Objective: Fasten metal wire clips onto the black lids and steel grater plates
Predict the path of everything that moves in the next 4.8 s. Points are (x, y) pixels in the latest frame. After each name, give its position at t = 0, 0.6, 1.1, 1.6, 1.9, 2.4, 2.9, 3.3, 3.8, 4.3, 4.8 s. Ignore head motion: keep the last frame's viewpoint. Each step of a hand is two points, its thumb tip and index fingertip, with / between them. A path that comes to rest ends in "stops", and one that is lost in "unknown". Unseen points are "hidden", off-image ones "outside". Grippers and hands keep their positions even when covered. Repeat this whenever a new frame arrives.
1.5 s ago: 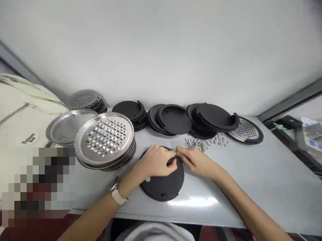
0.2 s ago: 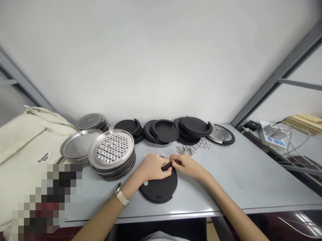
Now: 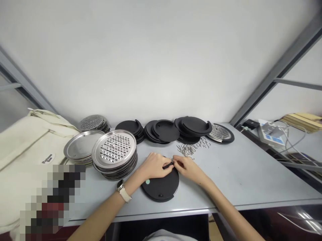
right hand: (176, 162)/(180, 167) (175, 164)/(180, 171) (175, 164)/(180, 172) (175, 165)/(178, 172) (175, 165)/(178, 172) (175, 165)/(179, 172) (176, 165)/(181, 172) (175, 165)/(178, 172) (176, 166)/(178, 173) stops

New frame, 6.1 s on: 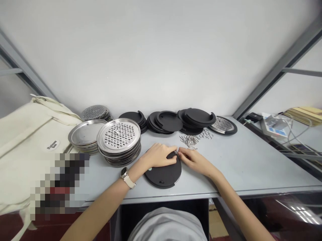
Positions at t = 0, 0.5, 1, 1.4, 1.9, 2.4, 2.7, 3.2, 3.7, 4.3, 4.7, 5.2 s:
left hand: (175, 157)/(173, 155) (174, 157)/(172, 154) (175, 157)/(173, 155) (175, 157)/(174, 152) (175, 157)/(182, 149) (176, 157)/(182, 150) (176, 157)/(182, 150) (176, 157)/(182, 149) (176, 157)/(182, 149) (176, 157)/(182, 150) (177, 157)/(182, 151) (176, 157)/(181, 152)

